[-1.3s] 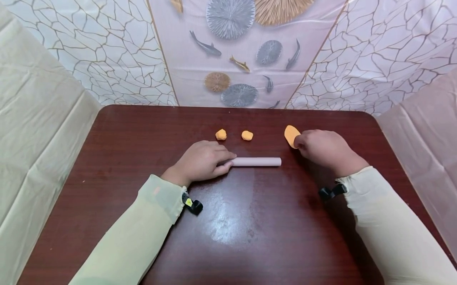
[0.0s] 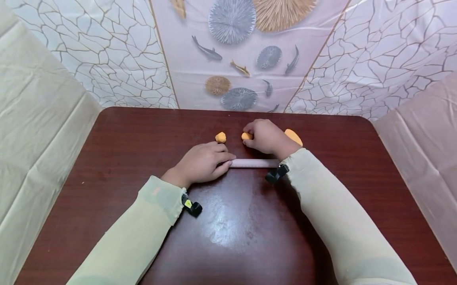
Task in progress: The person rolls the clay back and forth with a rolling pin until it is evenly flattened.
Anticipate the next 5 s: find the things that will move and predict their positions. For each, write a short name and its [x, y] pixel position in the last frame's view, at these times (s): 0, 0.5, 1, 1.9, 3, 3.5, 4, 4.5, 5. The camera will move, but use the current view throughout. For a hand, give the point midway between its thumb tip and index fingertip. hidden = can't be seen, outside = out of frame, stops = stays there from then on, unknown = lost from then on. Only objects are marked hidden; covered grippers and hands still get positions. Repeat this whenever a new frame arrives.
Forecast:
pale pink rolling pin: [242, 163] [242, 163] [241, 164] [239, 162] [241, 164] [242, 168] [240, 174] stops
orange clay piece: [246, 137] [249, 139] [247, 152] [240, 178] [242, 178] [242, 178] [241, 180] stops
left hand: [240, 161] [240, 162] [241, 162] [240, 162] [237, 166] [234, 167] [231, 167] [232, 164] [236, 153]
right hand: [251, 137] [254, 139] [252, 154] [245, 178] [259, 165] [264, 170] [261, 171] [259, 169] [253, 158]

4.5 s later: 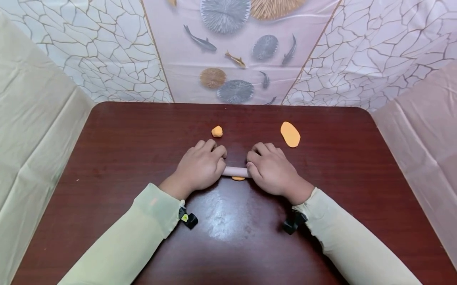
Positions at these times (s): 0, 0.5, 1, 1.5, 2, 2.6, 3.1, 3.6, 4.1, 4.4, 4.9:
pale pink rolling pin: [236, 172] [236, 172] [236, 175] [236, 178] [236, 181] [236, 182] [236, 184] [236, 182] [236, 179] stops
left hand: [229, 159] [233, 148] [235, 155] [237, 160] [237, 164] [237, 167] unknown
right hand: [256, 164] [250, 153] [249, 157] unknown

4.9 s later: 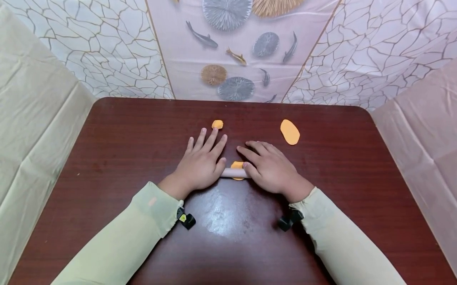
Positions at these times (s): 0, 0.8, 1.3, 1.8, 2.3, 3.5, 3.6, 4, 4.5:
pale pink rolling pin: [235, 173] [235, 170] [235, 168] [235, 166] [235, 164] [235, 161] stops
right hand: [247, 156] [250, 151] [250, 148] [251, 145] [252, 142] [253, 138] stops

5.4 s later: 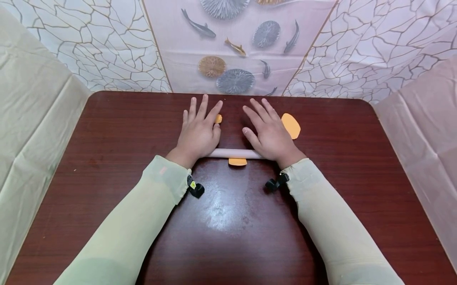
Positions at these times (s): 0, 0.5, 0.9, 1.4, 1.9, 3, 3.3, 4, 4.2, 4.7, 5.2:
pale pink rolling pin: [235, 154] [235, 155] [234, 157] [234, 160] [234, 165] [233, 173] [234, 172] [234, 165] [235, 163] [235, 161] [236, 159]
left hand: [227, 113] [231, 116] [232, 123] [234, 130] [235, 138] [236, 152] [236, 149] [236, 136] unknown
right hand: [251, 119] [250, 122] [249, 128] [247, 136] [248, 143] [247, 155] [247, 153] [246, 139] [247, 135] [248, 131] [249, 127]

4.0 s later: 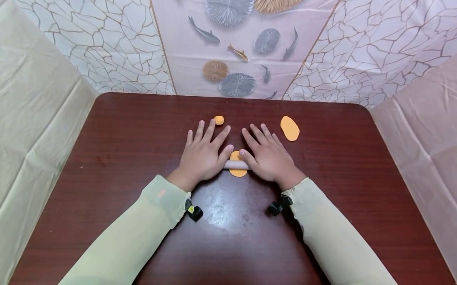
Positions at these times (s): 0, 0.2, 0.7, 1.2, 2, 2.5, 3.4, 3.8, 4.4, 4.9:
pale pink rolling pin: [236, 165] [236, 163] [236, 160] [237, 159] [237, 155] [237, 152] [237, 148] [237, 148] [237, 150] [238, 152]
right hand: [247, 140] [248, 136] [249, 132] [250, 129] [251, 124] [252, 122] [255, 115] [255, 115] [254, 120] [253, 125]

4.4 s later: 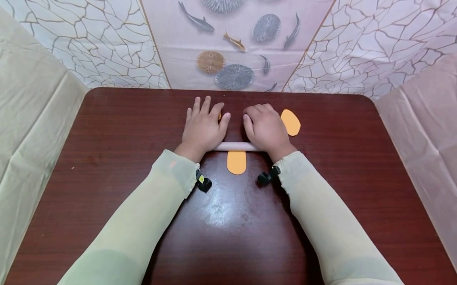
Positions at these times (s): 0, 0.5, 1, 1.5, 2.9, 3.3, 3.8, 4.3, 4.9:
pale pink rolling pin: [236, 146] [236, 149] [236, 153] [235, 158] [234, 173] [235, 175] [234, 171] [232, 165] [235, 157]
right hand: [252, 115] [252, 121] [250, 120] [250, 130] [246, 163] [247, 168] [246, 160] [246, 149] [246, 131]

